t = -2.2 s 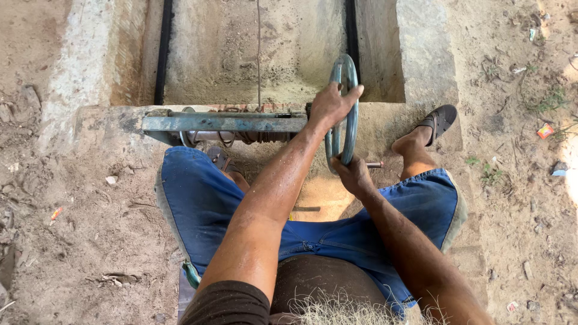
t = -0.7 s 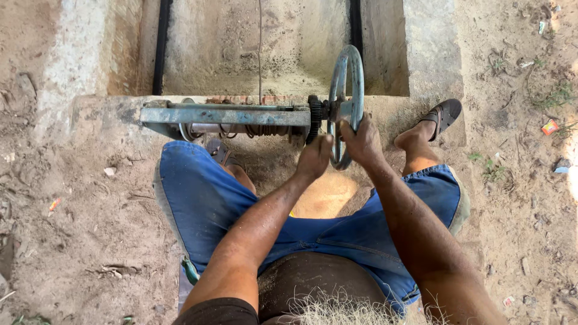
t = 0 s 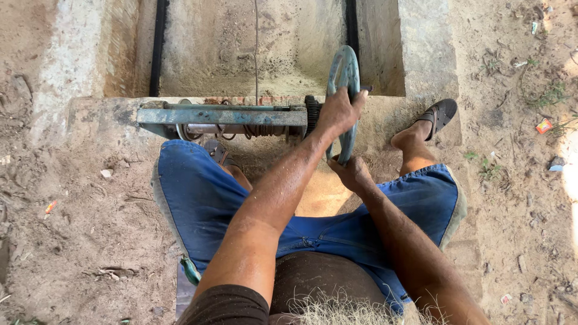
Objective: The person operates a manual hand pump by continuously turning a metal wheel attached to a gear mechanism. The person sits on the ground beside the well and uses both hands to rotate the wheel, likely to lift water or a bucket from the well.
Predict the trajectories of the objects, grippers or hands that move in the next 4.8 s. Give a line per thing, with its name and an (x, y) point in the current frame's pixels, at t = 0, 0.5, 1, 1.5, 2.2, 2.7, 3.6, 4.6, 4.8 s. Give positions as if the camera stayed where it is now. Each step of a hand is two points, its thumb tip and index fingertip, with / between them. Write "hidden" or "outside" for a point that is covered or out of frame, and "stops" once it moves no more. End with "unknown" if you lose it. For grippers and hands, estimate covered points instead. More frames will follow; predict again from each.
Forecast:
left hand: (364, 92)/(353, 102) (361, 131)/(346, 123) (355, 160)/(343, 156) (332, 169)/(335, 167) (366, 93)/(348, 91) (362, 129)/(346, 124) (344, 173)/(341, 164) (366, 107)/(353, 108) (363, 133)/(351, 131)
right hand: (328, 161)/(332, 164) (364, 123)/(360, 120) (348, 93)/(352, 101) (343, 132)/(349, 121) (344, 144)/(344, 139) (367, 81)/(370, 77) (337, 114)/(356, 93) (330, 159)/(332, 141) (338, 166)/(334, 156)

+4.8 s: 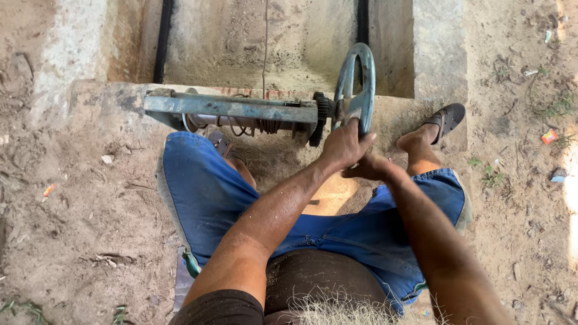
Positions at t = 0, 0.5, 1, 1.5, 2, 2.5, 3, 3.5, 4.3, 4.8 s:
left hand: (373, 135)/(360, 131) (366, 151)/(354, 147) (358, 164)/(350, 158) (338, 156)/(338, 142) (374, 84)/(361, 95) (371, 110)/(360, 108) (364, 152)/(352, 127) (354, 166)/(346, 157) (358, 90)/(352, 94) (373, 112)/(356, 110)
right hand: (345, 166)/(341, 155) (361, 74)/(363, 78) (357, 97)/(362, 93) (352, 121)/(359, 114) (343, 140)/(350, 130) (374, 135)/(349, 139) (376, 79)/(366, 88) (355, 88)/(353, 96) (335, 152)/(341, 162) (347, 161)/(345, 155)

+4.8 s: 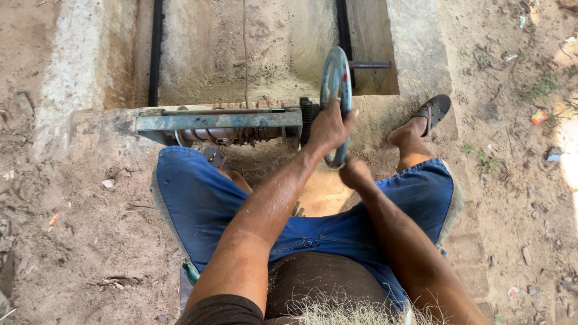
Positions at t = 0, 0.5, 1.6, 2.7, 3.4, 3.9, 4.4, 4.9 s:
left hand: (357, 110)/(342, 110) (350, 155)/(338, 152) (345, 81)/(332, 81) (333, 169)/(327, 159) (340, 75)/(330, 83) (349, 103)/(336, 104) (349, 130)/(335, 119) (340, 159)/(335, 153)
right hand: (340, 161)/(337, 156) (359, 88)/(360, 81) (336, 154)/(342, 147) (328, 99)/(336, 97) (324, 149)/(330, 151) (332, 170)/(329, 164) (352, 78)/(349, 83) (331, 97)/(334, 98)

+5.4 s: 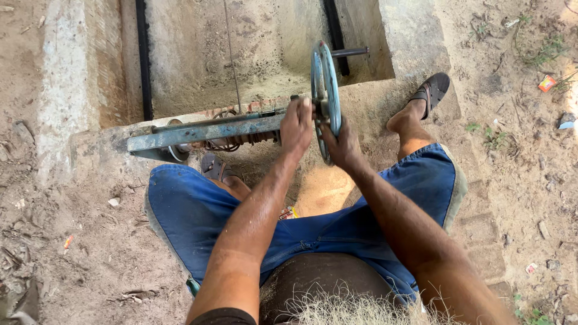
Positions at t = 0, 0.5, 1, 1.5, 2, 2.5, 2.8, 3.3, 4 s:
left hand: (307, 103)/(308, 100) (340, 79)/(327, 80) (342, 110)/(327, 98) (345, 136)/(333, 125) (327, 149)/(329, 148) (332, 72)/(319, 71) (343, 95)/(329, 91) (347, 139)/(326, 117) (324, 164)/(326, 161)
right hand: (325, 124)/(331, 112) (319, 150)/(322, 147) (351, 112)/(348, 111) (317, 94)/(338, 61) (323, 124)/(341, 113) (334, 158)/(338, 150) (331, 166)/(327, 149) (344, 89)/(338, 96) (323, 108)/(323, 116)

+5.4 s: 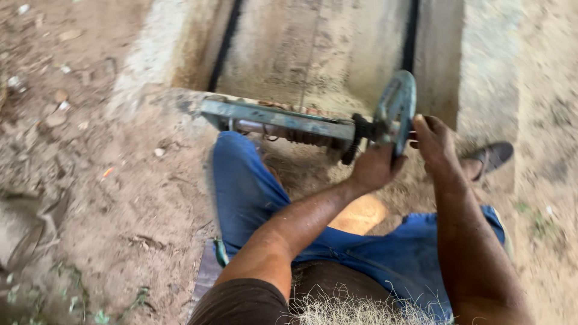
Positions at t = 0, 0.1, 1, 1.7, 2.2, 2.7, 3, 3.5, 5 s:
left hand: (403, 158)/(393, 145) (403, 162)/(392, 149) (379, 132)/(378, 136) (418, 134)/(402, 137) (405, 164)/(392, 158) (393, 189)/(384, 179) (386, 181)/(379, 190) (412, 105)/(403, 111) (388, 192)/(380, 183)
right hand: (417, 117)/(412, 118) (414, 111)/(412, 112) (385, 150)/(387, 153) (377, 189)/(384, 180) (420, 120)/(433, 107) (404, 120)/(420, 117) (394, 147)/(418, 131) (383, 179)/(409, 151) (393, 132)/(396, 145)

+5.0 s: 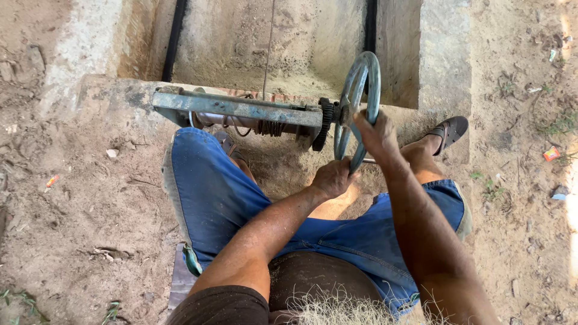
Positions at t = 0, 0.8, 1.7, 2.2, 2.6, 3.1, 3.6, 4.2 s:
left hand: (357, 175)/(349, 166) (368, 92)/(359, 96) (377, 123)/(362, 113) (367, 154)/(355, 130) (361, 168)/(351, 142) (339, 165)/(342, 158) (371, 89)/(361, 97) (375, 120)/(364, 122)
right hand: (358, 115)/(362, 128) (342, 159)/(347, 150) (356, 153)/(352, 146) (363, 92)/(362, 95) (357, 117)/(357, 118) (348, 141)/(350, 137) (338, 159)/(343, 156) (335, 174)/(338, 165)

